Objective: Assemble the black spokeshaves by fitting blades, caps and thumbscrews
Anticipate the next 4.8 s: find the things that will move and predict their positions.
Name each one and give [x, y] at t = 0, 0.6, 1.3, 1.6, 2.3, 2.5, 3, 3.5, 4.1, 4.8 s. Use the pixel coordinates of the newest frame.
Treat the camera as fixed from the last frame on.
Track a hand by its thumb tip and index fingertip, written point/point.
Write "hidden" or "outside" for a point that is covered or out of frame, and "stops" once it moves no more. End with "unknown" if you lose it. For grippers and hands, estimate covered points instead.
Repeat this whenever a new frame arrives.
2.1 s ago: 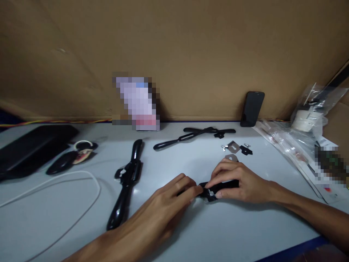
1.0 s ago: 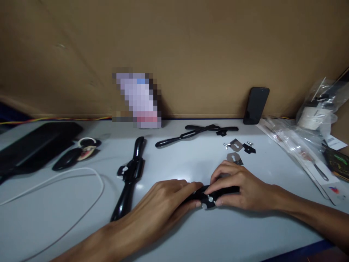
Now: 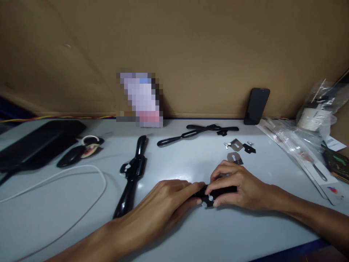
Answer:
black spokeshave with blade and cap: [208, 196] [207, 190] [139, 180] [124, 177] [123, 183] stops
black spokeshave with blade and cap: [134, 168] [134, 168] [129, 167] [107, 170] [112, 167] stops
black two-handled spokeshave body: [189, 134] [189, 134] [189, 134] [189, 134] [193, 143] [195, 160] [207, 173] [206, 177] [216, 194] [216, 194]
slotted steel blade: [234, 158] [234, 158] [234, 158] [234, 158] [234, 158] [234, 158] [235, 157] [243, 158] [227, 161] [222, 171]
left hand: [202, 197]/[201, 201] [200, 217]/[225, 202] [169, 167]/[182, 164] [148, 163]/[163, 156] [184, 171]/[197, 160] [193, 195]/[199, 196] [195, 183]/[196, 174] [185, 181]/[194, 184] [191, 196]/[204, 198] [191, 196]/[209, 195]
right hand: [209, 209]/[204, 198] [242, 136]/[236, 134] [235, 143]/[230, 141] [235, 143]/[231, 140] [240, 157]/[233, 150] [245, 148]/[239, 145] [241, 165]/[228, 153] [243, 165]/[239, 156] [225, 156]/[227, 160] [223, 166]/[217, 165]

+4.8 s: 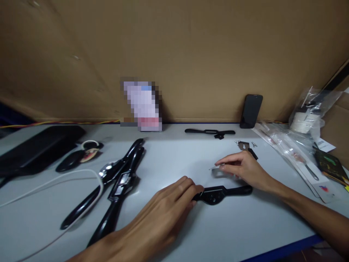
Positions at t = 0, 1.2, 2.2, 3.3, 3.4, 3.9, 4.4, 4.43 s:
slotted steel blade: [218, 172] [215, 199] [215, 199] [215, 204] [214, 204] hidden hidden hidden
small black blade cap: [253, 154] [253, 154] [247, 156] [214, 197] [213, 197] [215, 200] stops
left hand: [189, 198]/[206, 196] [171, 210]/[208, 202] [177, 200]/[209, 192] [186, 200]/[205, 196] [186, 200]/[206, 195] [184, 200]/[205, 193] [173, 206]/[213, 198] [173, 206]/[212, 198]
right hand: [219, 167]/[214, 167] [214, 183]/[211, 188] [249, 159]/[247, 155] [214, 188]/[207, 196] [215, 189]/[208, 196] [244, 139]/[240, 142] [237, 143]/[234, 144] [237, 143]/[234, 144]

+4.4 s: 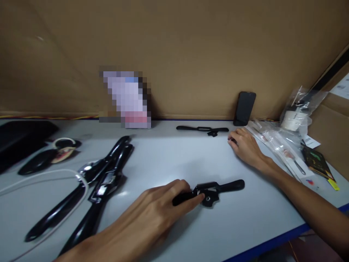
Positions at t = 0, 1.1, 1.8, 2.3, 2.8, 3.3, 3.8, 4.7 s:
small black blade cap: [209, 198] [205, 198] [202, 195] [204, 195] [205, 194] stops
silver thumbscrew: [229, 139] [206, 197] hidden hidden [208, 193] stops
left hand: [164, 206]/[205, 195] [175, 202]/[203, 196] [179, 196]/[199, 191] [183, 195]/[197, 192] [180, 194]/[200, 190] [179, 196]/[200, 191] [183, 195]/[201, 188] [184, 195]/[200, 190]
right hand: [230, 140]/[228, 141] [204, 192]/[209, 200] [204, 196]/[205, 206] [203, 192]/[203, 200] [209, 198]/[201, 196] [205, 197]/[208, 198] [206, 185]/[196, 189] [204, 181]/[209, 197]

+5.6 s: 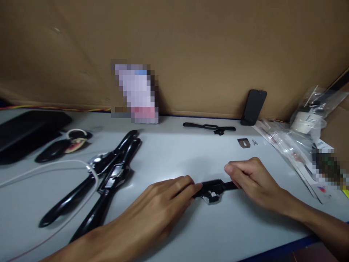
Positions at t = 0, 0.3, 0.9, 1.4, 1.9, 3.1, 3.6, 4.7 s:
left hand: [187, 193]/[205, 190] [185, 193]/[204, 192] [179, 195]/[205, 190] [174, 198]/[205, 196] [175, 198]/[205, 195] [178, 198]/[206, 196] [181, 195]/[205, 195] [192, 196]/[205, 181]
right hand: [220, 167]/[242, 186] [222, 190]/[218, 182] [217, 208]/[217, 184] [217, 200]/[214, 187] [215, 203]/[214, 188] [211, 198]/[207, 197] [206, 200]/[212, 192] [237, 141]/[238, 152]

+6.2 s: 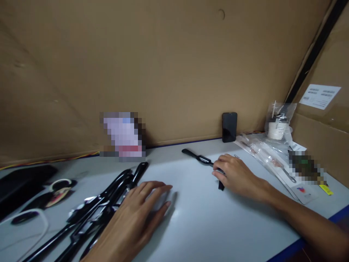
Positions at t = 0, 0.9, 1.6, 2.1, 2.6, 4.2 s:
black two-handled spokeshave body: [204, 160] [193, 182] [181, 192] [182, 194] [191, 208] [190, 212]
slotted steel blade: [227, 159] [227, 159] [228, 159] [228, 161] [227, 159] [212, 169]
small black blade cap: [221, 184] [222, 188] [222, 188] [221, 186] [228, 173] [228, 173]
left hand: [166, 201]/[173, 190] [171, 208]/[179, 184] [172, 205]/[177, 197] [169, 205]/[178, 196] [175, 217]/[180, 206] [172, 218]/[179, 216]
right hand: [215, 174]/[216, 176] [237, 148]/[232, 151] [232, 163]/[227, 162] [227, 192]/[222, 183] [231, 162]/[228, 160] [218, 161]/[215, 165]

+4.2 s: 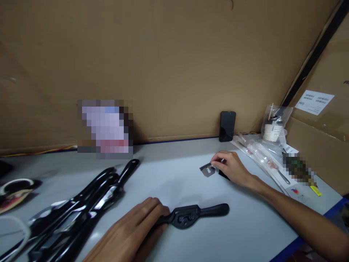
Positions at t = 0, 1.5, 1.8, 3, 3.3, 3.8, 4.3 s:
slotted steel blade: [208, 170] [212, 158] [209, 166] [188, 208] [187, 219] [183, 225] [184, 223]
left hand: [163, 223]/[171, 220] [162, 219]/[170, 224] [162, 218]/[169, 223] [163, 224]/[182, 215] [163, 224]/[180, 211] [164, 226]/[171, 232] [167, 232]/[178, 210]
right hand: [214, 161]/[211, 165] [213, 163]/[209, 167] [210, 163]/[210, 163] [193, 197]/[193, 204] [188, 235]/[180, 200] [187, 240]/[176, 220] [222, 160]/[224, 165]

